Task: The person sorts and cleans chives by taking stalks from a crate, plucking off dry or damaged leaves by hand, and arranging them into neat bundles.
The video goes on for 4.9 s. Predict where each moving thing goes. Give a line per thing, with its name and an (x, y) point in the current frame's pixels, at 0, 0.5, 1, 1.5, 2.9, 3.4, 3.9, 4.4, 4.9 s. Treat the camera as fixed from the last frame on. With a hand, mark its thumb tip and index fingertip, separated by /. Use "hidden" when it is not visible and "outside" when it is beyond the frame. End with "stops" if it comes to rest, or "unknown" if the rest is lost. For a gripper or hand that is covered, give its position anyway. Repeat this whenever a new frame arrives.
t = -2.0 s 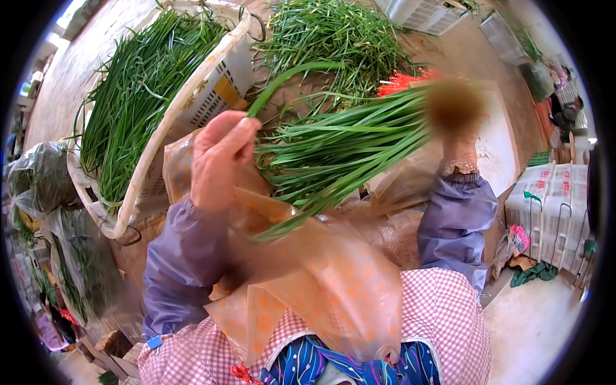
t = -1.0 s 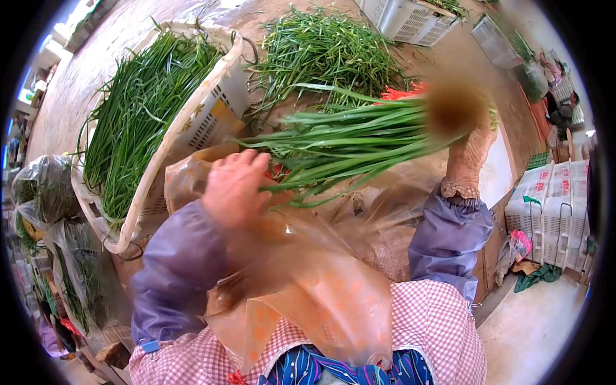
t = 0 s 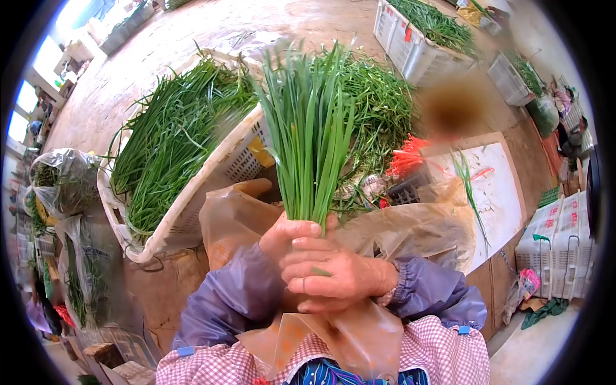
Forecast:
bunch of green chives: (308, 149) (258, 168) (240, 193) (244, 198) (246, 196) (250, 195) (252, 198) (252, 197) (254, 203)
left hand: (316, 226)/(328, 211) (262, 253)/(267, 232) (242, 287)/(256, 244) (244, 284)/(256, 244) (244, 279)/(259, 250) (256, 281)/(264, 246) (261, 272)/(267, 245) (264, 274)/(269, 247) (267, 270)/(271, 238)
right hand: (301, 288)/(297, 284) (347, 177)/(346, 166) (278, 191)/(278, 189) (286, 190)/(283, 180) (291, 207)/(292, 204) (254, 203)/(256, 193) (276, 211)/(275, 209) (255, 248)/(259, 252) (255, 266)/(254, 248)

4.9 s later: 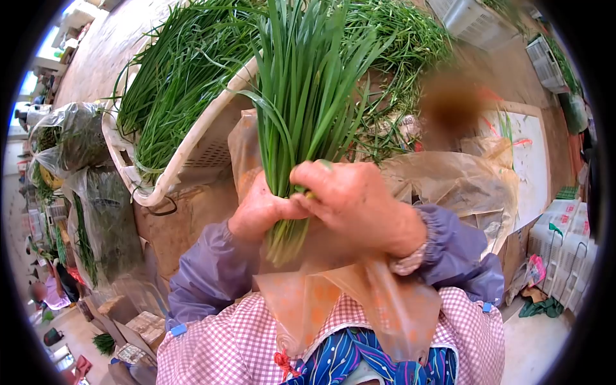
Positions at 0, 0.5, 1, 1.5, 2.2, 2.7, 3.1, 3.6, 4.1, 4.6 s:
bunch of green chives: (300, 125) (292, 129) (294, 134) (292, 123) (281, 161) (271, 161) (308, 158) (338, 161) (351, 144) (335, 176)
left hand: (315, 211)/(317, 170) (298, 210)/(306, 175) (299, 208)/(310, 178) (286, 217)/(299, 178) (253, 266)/(270, 218) (248, 270)/(273, 224) (243, 256)/(256, 211) (228, 221)/(244, 173) (240, 220)/(250, 180) (240, 212)/(260, 181)
right hand: (299, 206)/(300, 182) (359, 137)/(358, 128) (325, 169)/(334, 161) (389, 136)/(380, 119) (387, 115)/(380, 93) (306, 205)/(293, 178) (338, 169)/(323, 147) (469, 90)/(466, 89) (318, 211)/(300, 189) (477, 117)/(470, 105)

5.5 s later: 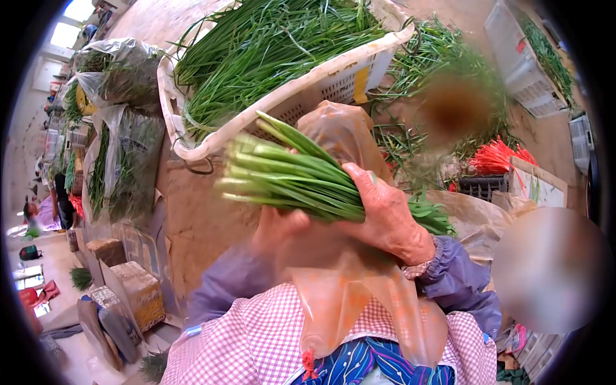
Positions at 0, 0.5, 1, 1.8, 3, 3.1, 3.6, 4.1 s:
bunch of green chives: (322, 185) (365, 129) (545, 194) (538, 221) stops
left hand: (305, 213)/(303, 175) (396, 158)/(405, 115) (578, 240)/(579, 213) (515, 203)/(517, 193) (284, 212)/(282, 209) (285, 211)/(284, 208) (282, 199)/(284, 198) (195, 103)/(194, 93)
right hand: (339, 222)/(351, 162) (375, 215)/(415, 144) (523, 256)/(539, 211) (541, 236)/(556, 233) (492, 201)/(491, 201) (494, 159)/(494, 158) (476, 153)/(476, 153) (550, 163)/(548, 160)

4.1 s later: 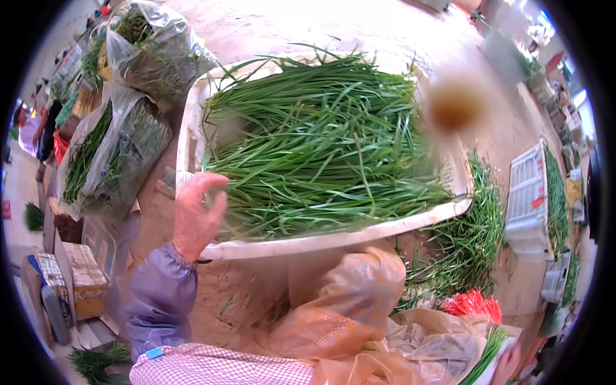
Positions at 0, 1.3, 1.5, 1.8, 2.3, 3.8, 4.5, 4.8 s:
bunch of green chives: hidden (266, 95) (265, 84) (285, 66) (277, 79) (510, 192) (432, 351) (413, 353)
left hand: (225, 198)/(227, 183) (192, 200)/(172, 161) (186, 195)/(169, 153) (246, 123)/(231, 107) (261, 83)/(259, 75) (339, 157)/(338, 125) (462, 333)/(444, 322) (443, 348)/(434, 339)
right hand: (508, 345)/(508, 340) (266, 103)/(263, 86) (277, 92)/(276, 71) (297, 80)/(296, 59) (291, 96)/(290, 68) (587, 202)/(584, 191) (524, 304)/(517, 295) (489, 303)/(481, 292)

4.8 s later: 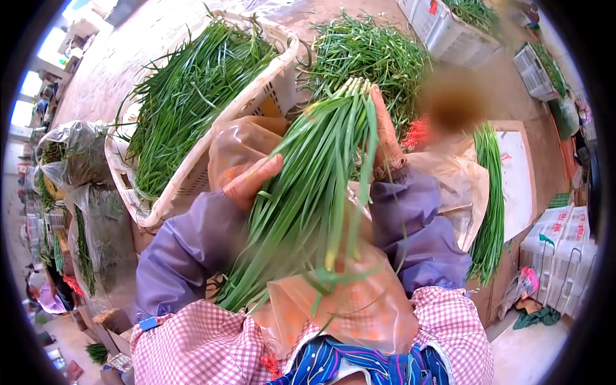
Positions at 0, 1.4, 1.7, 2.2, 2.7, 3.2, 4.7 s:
bunch of green chives: (308, 183) (307, 147) (316, 134) (332, 120) (321, 122) (323, 101) (246, 171)
left hand: (274, 145)/(308, 153) (322, 132)/(322, 150) (332, 175)/(329, 169) (321, 181)/(321, 176) (317, 171)/(316, 161) (304, 189)/(306, 165) (218, 244)/(222, 223)
right hand: (375, 88)/(357, 86) (320, 113)/(327, 119) (326, 104)/(344, 101) (344, 97)/(357, 98) (330, 105)/(337, 97) (317, 107)/(330, 95) (291, 123)/(292, 113)

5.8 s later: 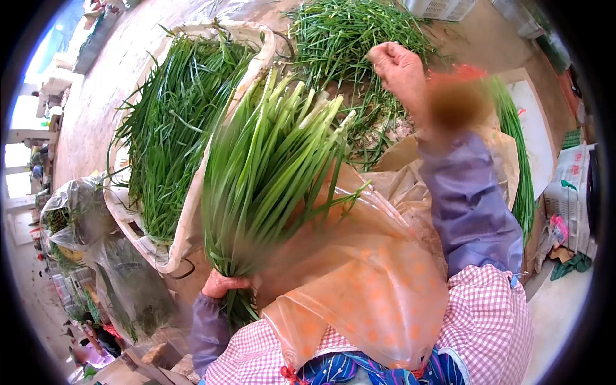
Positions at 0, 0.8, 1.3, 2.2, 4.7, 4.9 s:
right hand: (368, 53)/(367, 57) (384, 64)/(388, 63) (349, 116)/(351, 117) (324, 93)/(329, 103) (309, 138)/(310, 128) (323, 169)/(326, 161)

